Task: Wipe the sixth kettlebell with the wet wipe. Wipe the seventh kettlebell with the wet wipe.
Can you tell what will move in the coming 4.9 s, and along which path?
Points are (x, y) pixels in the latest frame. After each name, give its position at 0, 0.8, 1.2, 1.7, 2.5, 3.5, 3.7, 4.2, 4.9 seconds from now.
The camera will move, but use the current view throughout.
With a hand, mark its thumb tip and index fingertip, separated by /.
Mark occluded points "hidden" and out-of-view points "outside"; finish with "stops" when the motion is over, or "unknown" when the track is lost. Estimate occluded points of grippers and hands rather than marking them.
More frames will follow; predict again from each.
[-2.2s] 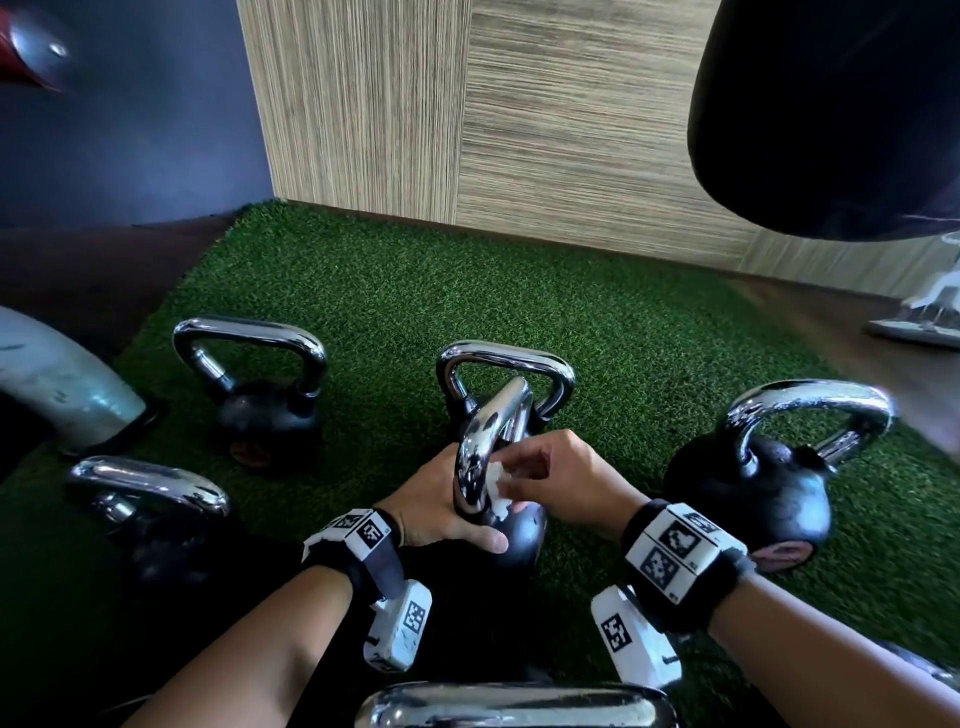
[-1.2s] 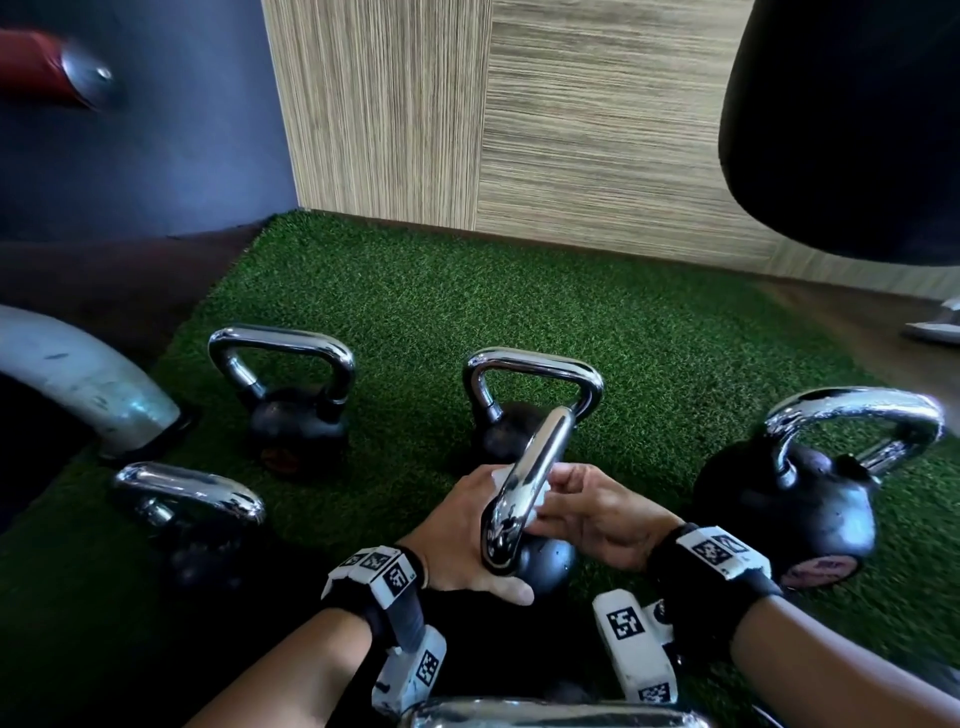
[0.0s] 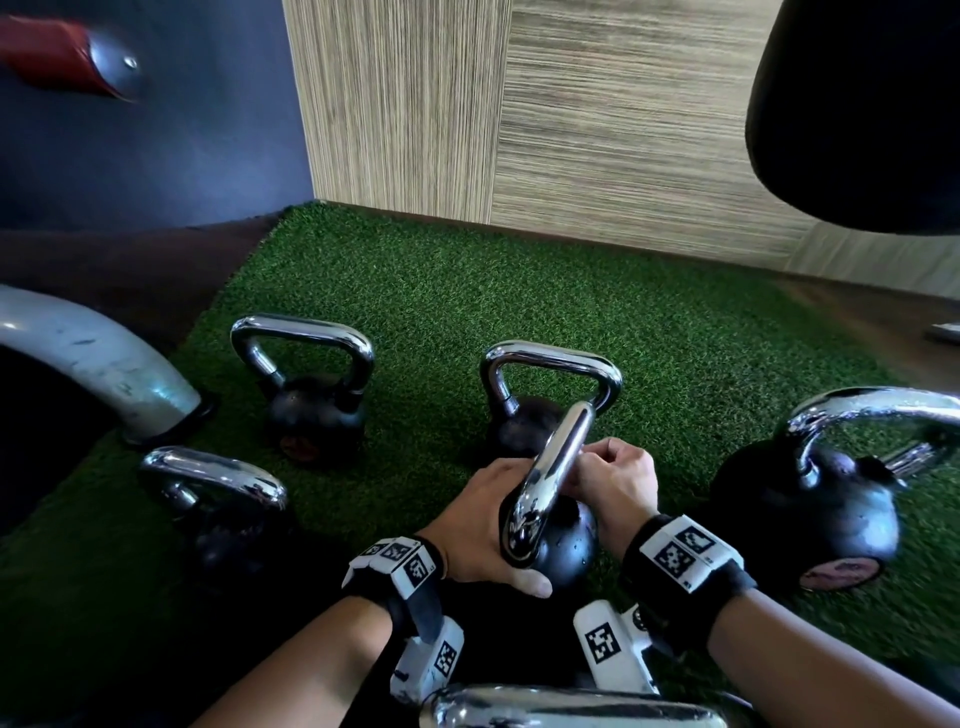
white wet wipe: hidden (606, 420) (614, 429) (647, 475) (750, 649) (656, 709) outside (683, 718) outside
small black chrome-handled kettlebell: (547, 513) (566, 509) (570, 521) (550, 526) (593, 610) stops
medium black chrome-handled kettlebell: (570, 711) (570, 711) (570, 711) (570, 711) (570, 711) outside outside outside outside
left hand: (551, 593)/(556, 466) (570, 554)/(563, 477) (527, 549)/(563, 472) (482, 477)/(535, 421) (407, 561)/(459, 541) outside/(481, 662) outside/(500, 686) outside/(497, 689) outside/(504, 686)
right hand: (579, 462)/(575, 458) (584, 434)/(572, 399) (606, 431)/(589, 427) (623, 487)/(627, 467) (753, 687)/(716, 618) (662, 710)/(644, 642) outside/(623, 697) (711, 705)/(678, 691) outside

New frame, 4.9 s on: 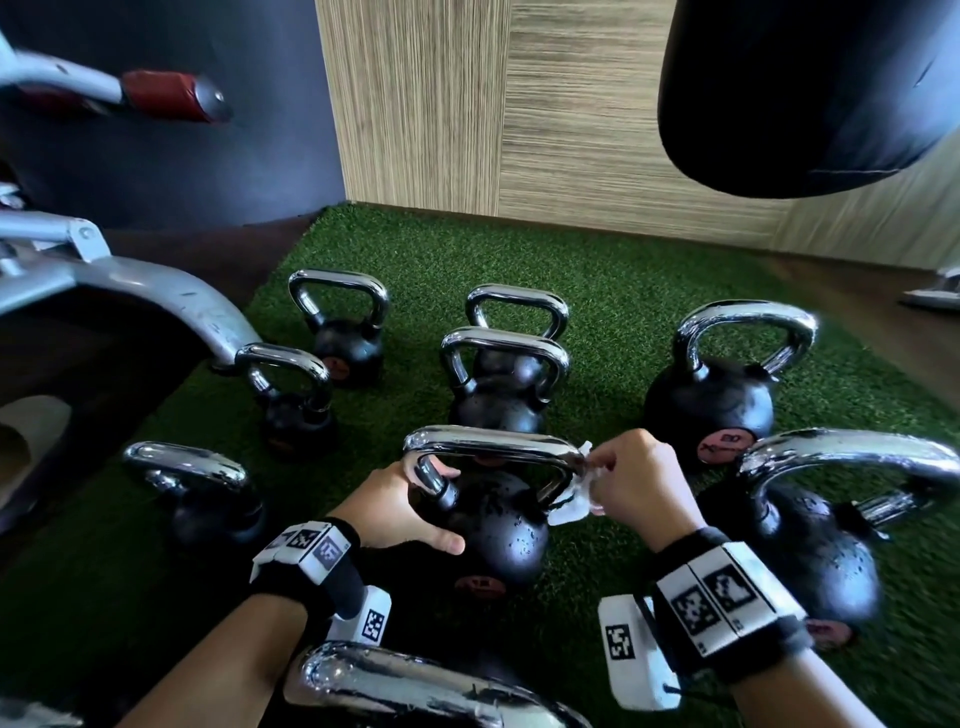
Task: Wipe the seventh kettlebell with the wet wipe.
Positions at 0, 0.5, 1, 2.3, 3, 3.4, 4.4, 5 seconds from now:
white wet wipe: (573, 492) (572, 534) (520, 362) (465, 424) (403, 455) (418, 503) (467, 446) (479, 393)
medium black chrome-handled kettlebell: (494, 510) (494, 509) (483, 510) (493, 511) (491, 509) (493, 507) (486, 491) (484, 492)
left hand: (461, 547)/(460, 473) (453, 546)/(450, 481) (390, 375)/(409, 367) (461, 423)/(473, 409) (391, 463)/(397, 439) (414, 501)/(415, 485) (477, 446)/(476, 443) (472, 400)/(477, 388)
right hand: (603, 481)/(581, 481) (587, 530)/(584, 532) (525, 381)/(543, 367) (519, 505)/(529, 490) (522, 505)/(531, 491) (522, 509)/(531, 492) (488, 517)/(506, 475) (483, 514)/(512, 467)

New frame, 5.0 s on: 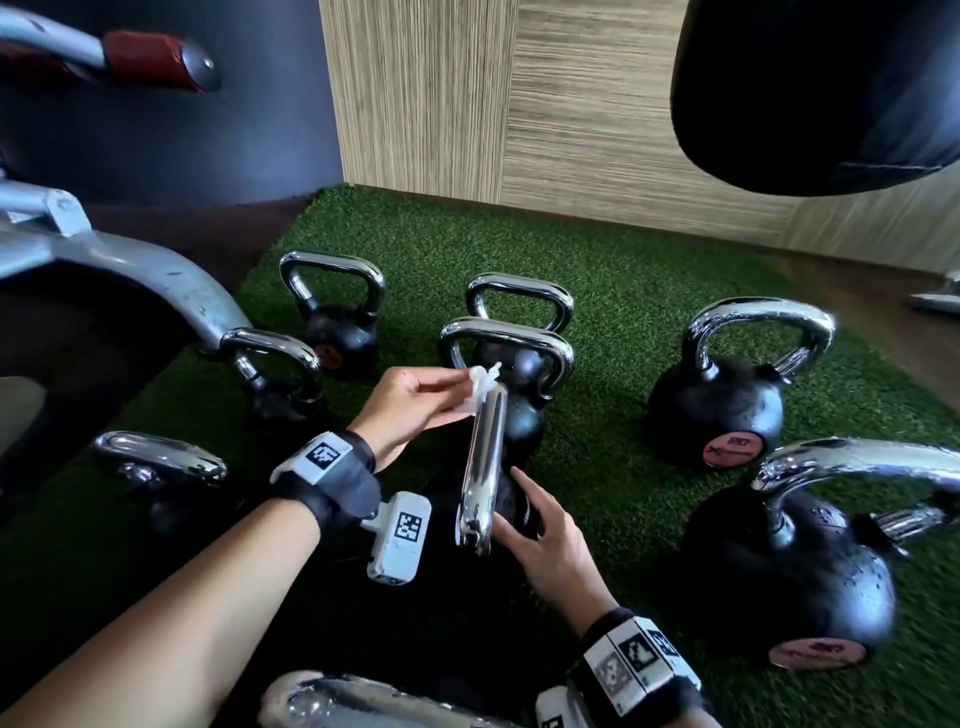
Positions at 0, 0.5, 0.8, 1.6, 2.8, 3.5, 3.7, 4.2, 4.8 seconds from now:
white wet wipe: (478, 387) (469, 427) (458, 466) (451, 552) (504, 413) (511, 433) (515, 411) (521, 401) (495, 440)
left hand: (470, 395)/(476, 382) (464, 433)/(471, 417) (455, 473)/(459, 451) (454, 542)/(454, 525) (453, 416)/(475, 396) (502, 579)/(500, 454) (495, 579)/(494, 452) (476, 562)/(494, 475) (487, 545)/(501, 463)
right hand: (479, 518)/(510, 466) (484, 519)/(509, 470) (483, 521)/(509, 472) (489, 522)/(509, 473) (512, 431)/(513, 403) (501, 435)/(511, 430) (502, 420)/(514, 406) (515, 396)/(513, 402) (489, 441)/(500, 430)

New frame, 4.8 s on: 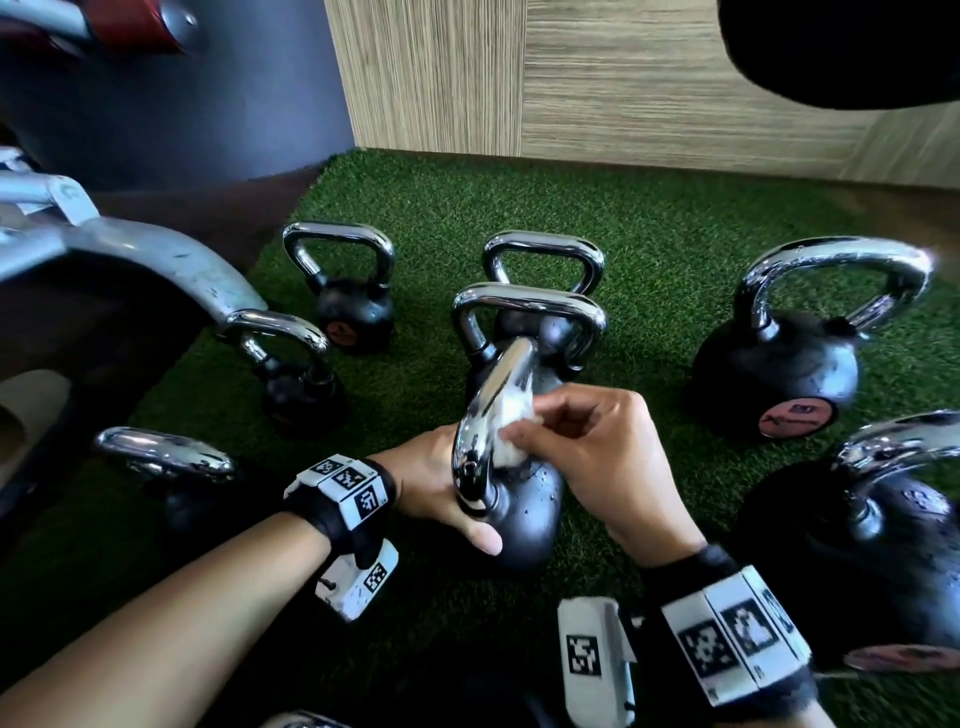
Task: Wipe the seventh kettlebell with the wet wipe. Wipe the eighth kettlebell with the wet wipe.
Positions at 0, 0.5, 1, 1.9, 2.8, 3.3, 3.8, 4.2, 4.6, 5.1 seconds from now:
white wet wipe: (514, 425) (502, 494) (495, 516) (527, 411) (527, 421) (502, 508) (505, 526) (586, 454) (620, 470) outside
medium black chrome-handled kettlebell: (504, 465) (497, 459) (494, 475) (500, 480) (503, 478) (494, 480) (491, 493) (491, 491) (476, 497) (478, 492)
left hand: (512, 538)/(526, 445) (498, 542)/(498, 463) (482, 567)/(494, 506) (494, 579)/(517, 443) (488, 578)/(516, 471) (462, 436)/(514, 380) (527, 409)/(530, 390) (444, 425)/(434, 393) (393, 449)/(407, 386) (327, 616)/(377, 611)
right hand: (508, 426)/(520, 413) (496, 499)/(499, 479) (484, 506)/(472, 507) (504, 428)/(525, 413) (513, 422)/(535, 425) (463, 517)/(469, 509) (443, 486)/(503, 480) (554, 470)/(558, 431) (576, 484)/(581, 444) outside/(503, 721)

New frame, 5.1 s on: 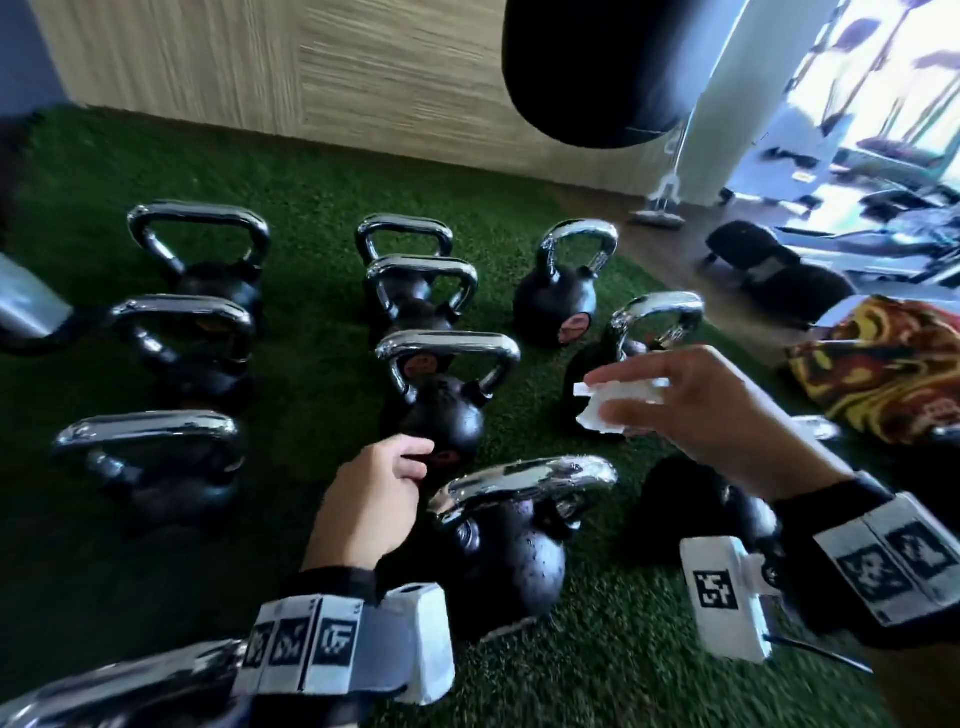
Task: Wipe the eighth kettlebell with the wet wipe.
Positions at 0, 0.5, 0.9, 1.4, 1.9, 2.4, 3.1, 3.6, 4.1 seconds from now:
white wet wipe: (615, 405) (611, 458) (610, 459) (629, 497) (622, 539) (611, 568) (562, 460) (506, 477) (442, 546)
large black chrome-handled kettlebell: (507, 543) (514, 548) (528, 551) (554, 552) (607, 560) (607, 560) (541, 546) (533, 548) (527, 550)
left hand: (391, 487)/(437, 459) (511, 598)/(471, 526) (523, 595)/(469, 500) (523, 596)/(465, 496) (522, 587)/(477, 600) (582, 552)/(597, 561) (555, 466)/(551, 436) (490, 488)/(484, 463) (452, 579)/(422, 553)
right hand: (602, 417)/(587, 392) (601, 472)/(600, 441) (603, 467)/(585, 459) (622, 487)/(612, 478) (622, 541)/(623, 527) (624, 574)/(621, 558) (535, 512)/(539, 496) (538, 520)/(541, 500) (538, 519)/(539, 496)

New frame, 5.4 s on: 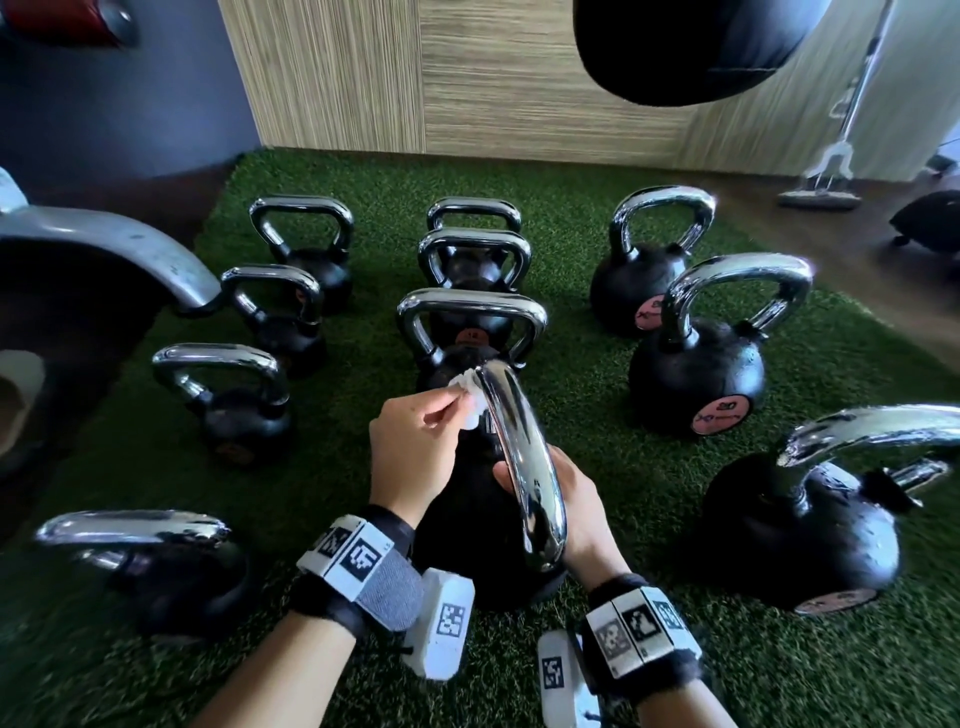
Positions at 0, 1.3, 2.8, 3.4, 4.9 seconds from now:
white wet wipe: (468, 396) (526, 560) (591, 470) (528, 421) (500, 489)
left hand: (471, 393)/(478, 400) (513, 581)/(505, 566) (577, 565)/(469, 454) unknown
right hand: (503, 479)/(506, 447) (508, 479)/(505, 447) (596, 482)/(604, 461) (531, 416)/(534, 407) (511, 489)/(507, 472)

